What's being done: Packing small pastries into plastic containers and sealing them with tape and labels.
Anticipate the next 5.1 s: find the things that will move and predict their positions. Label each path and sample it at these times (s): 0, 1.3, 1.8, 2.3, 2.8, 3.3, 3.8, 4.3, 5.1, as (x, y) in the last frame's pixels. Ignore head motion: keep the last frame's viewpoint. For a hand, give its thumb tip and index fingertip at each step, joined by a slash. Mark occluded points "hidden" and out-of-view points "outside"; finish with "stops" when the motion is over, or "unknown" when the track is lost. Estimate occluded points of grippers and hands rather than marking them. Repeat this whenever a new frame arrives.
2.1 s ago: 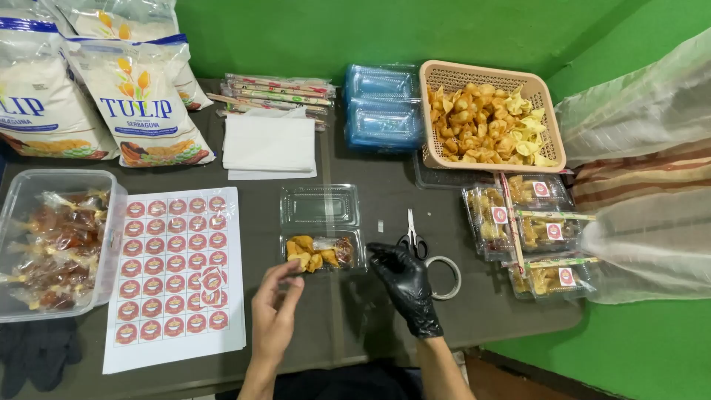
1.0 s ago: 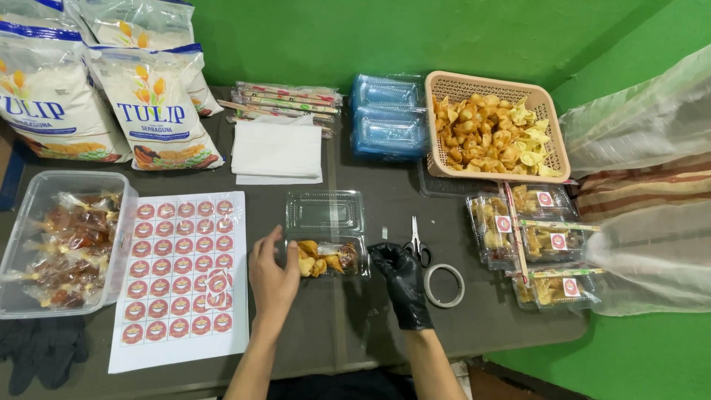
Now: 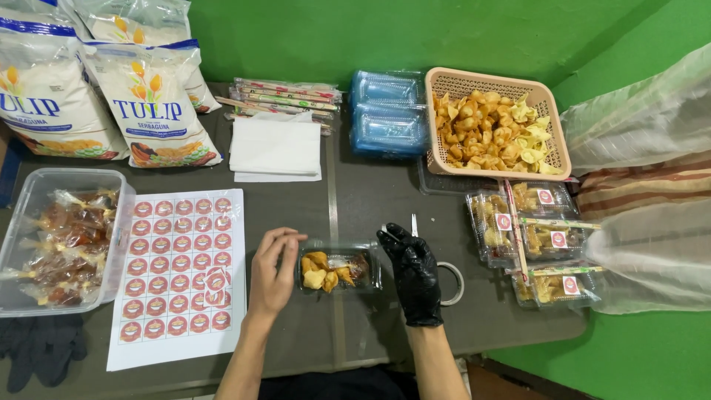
small piece of clear tape: (384, 229) hidden hidden hidden (350, 292) (344, 290) hidden hidden hidden
left hand: (292, 238)/(307, 236) (324, 286)/(329, 271) (334, 299)/(343, 282) (328, 293)/(341, 286) (333, 294)/(341, 287) (334, 289)/(341, 287) stops
right hand: (407, 248)/(403, 246) (378, 275)/(375, 262) (374, 274)/(372, 262) (381, 272)/(383, 260) (362, 297)/(361, 289) (355, 298)/(350, 291) (350, 299)/(351, 294) (348, 297)/(349, 291) (346, 293)/(349, 287)

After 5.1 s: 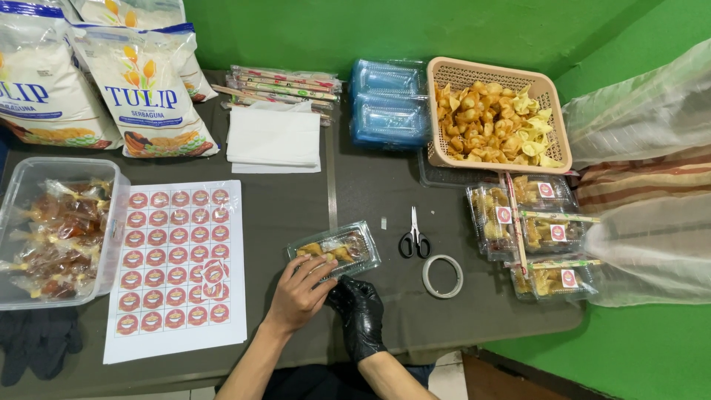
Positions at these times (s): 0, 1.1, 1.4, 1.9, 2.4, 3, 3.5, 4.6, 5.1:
small piece of clear tape: hidden (347, 287) (382, 268) hidden hidden hidden hidden hidden hidden
left hand: (331, 279)/(335, 280) (330, 279)/(339, 275) (329, 278)/(338, 277) (324, 277)/(339, 279) (335, 280)/(341, 275) (343, 280)/(343, 277) (333, 276)/(342, 277) (301, 272)/(283, 250) (299, 270)/(290, 253)
right hand: (345, 285)/(347, 280) (365, 294)/(351, 288) (382, 275)/(389, 268) (365, 269)/(376, 244) (362, 271)/(365, 246) (361, 270)/(366, 247) (361, 272)/(364, 251) (386, 268)/(384, 254) (382, 271)/(382, 258)

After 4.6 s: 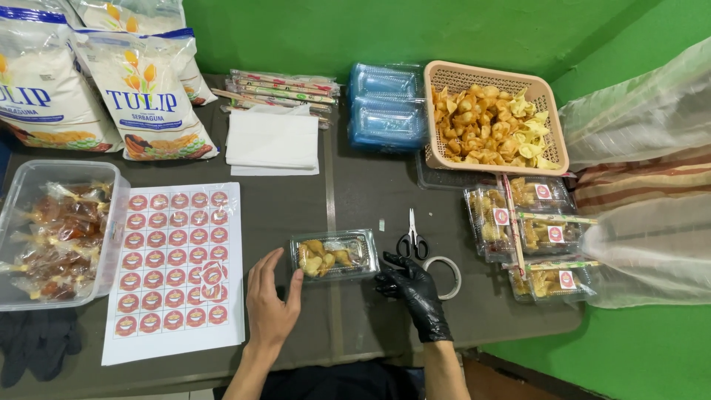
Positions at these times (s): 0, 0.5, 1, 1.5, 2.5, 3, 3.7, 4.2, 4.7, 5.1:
left hand: (299, 273)/(281, 252) (297, 271)/(289, 254) (347, 309)/(342, 306) (374, 308)/(365, 299) (366, 328)/(371, 309) (369, 338)/(370, 305) (338, 332)/(345, 310) (336, 332)/(335, 321) (336, 347)/(328, 341) (342, 347)/(337, 353)
right hand: (384, 269)/(382, 255) (380, 273)/(380, 260) (420, 267)/(421, 256) (431, 271)/(435, 260) stops

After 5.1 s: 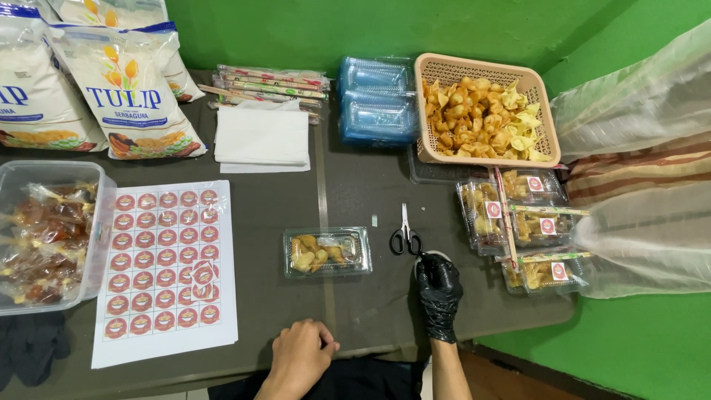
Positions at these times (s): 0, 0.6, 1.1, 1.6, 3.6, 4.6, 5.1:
roll of clear tape: (434, 270) (433, 269) (460, 287) (435, 286) stops
black-handled scissors: (404, 231) (404, 231) (404, 231) (404, 231) hidden (343, 336) (330, 364)
left hand: (336, 345)/(331, 351) (358, 344)/(352, 336) (334, 351)/(340, 352) (317, 316)/(319, 318) (322, 310)/(317, 306) (321, 310)/(314, 308) (311, 306)/(308, 301)
right hand: (423, 264)/(425, 257) (416, 269)/(427, 250) (456, 266)/(469, 251) (433, 253)/(441, 251) unknown

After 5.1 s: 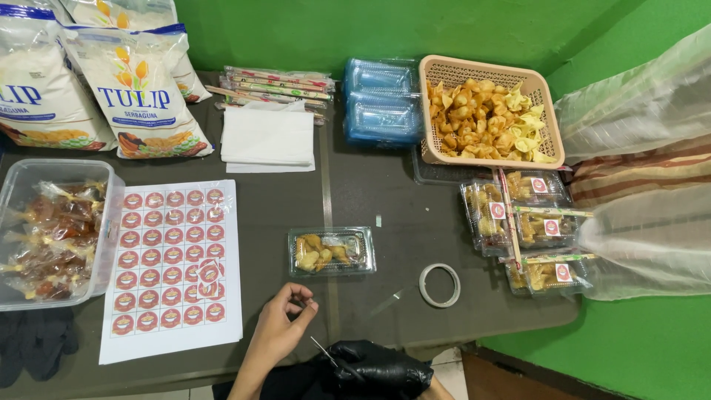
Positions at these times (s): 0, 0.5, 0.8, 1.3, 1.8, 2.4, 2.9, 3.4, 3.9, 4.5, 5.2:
clear plastic clamshell container of pastries: (332, 251) (332, 251) (332, 251) (332, 251) (332, 251) (339, 262) (337, 270) stops
black-handled scissors: (333, 361) (406, 256) (397, 250) (401, 242) (401, 242) (401, 242) hidden hidden hidden hidden hidden
small piece of clear tape: (310, 298) (323, 290) (335, 283) (353, 304) (364, 281) (387, 249) (370, 237) (364, 237) hidden hidden hidden
left hand: (314, 304)/(312, 300) (317, 300)/(317, 294) (323, 294)/(322, 291) (336, 310)/(339, 307) (348, 281)/(351, 278) (351, 256)/(351, 225) (358, 247)/(356, 225) (356, 243)/(357, 229) (356, 240)/(356, 231) stops
right hand: (338, 371)/(323, 359) (397, 270)/(394, 257) (393, 259)/(394, 252) (360, 306)/(356, 302) (372, 284)/(368, 279) (391, 250)/(390, 250) (373, 234)/(373, 236) (370, 230)/(371, 231) (371, 228)/(371, 230) (366, 238)/(365, 233) (367, 238)/(366, 233)

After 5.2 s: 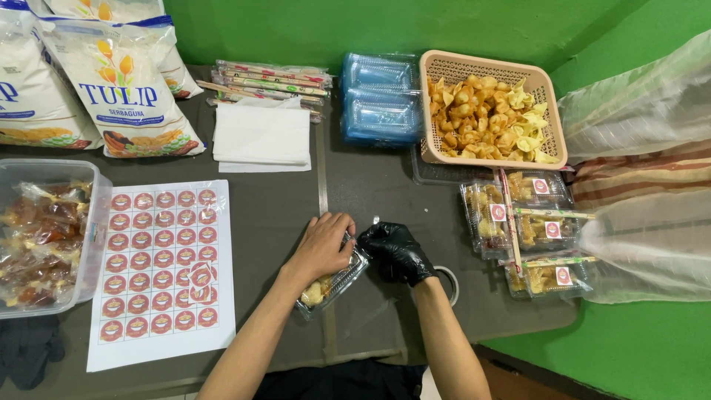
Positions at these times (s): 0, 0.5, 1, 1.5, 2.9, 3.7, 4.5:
clear plastic clamshell container of pastries: (332, 274) (332, 274) (331, 275) (329, 273) (330, 274) (331, 275) (331, 250)
left hand: (352, 246)/(351, 238) (356, 246)/(352, 232) (354, 246)/(357, 237) (354, 245)/(362, 230) (354, 244)/(357, 243) (358, 243)/(352, 243) (296, 260)/(286, 251)
right hand: (364, 242)/(363, 237) (366, 242)/(366, 234) (374, 249)/(373, 236) (368, 259)/(371, 252) (370, 260)/(370, 253) (370, 262)/(371, 255) (369, 262)/(374, 256)

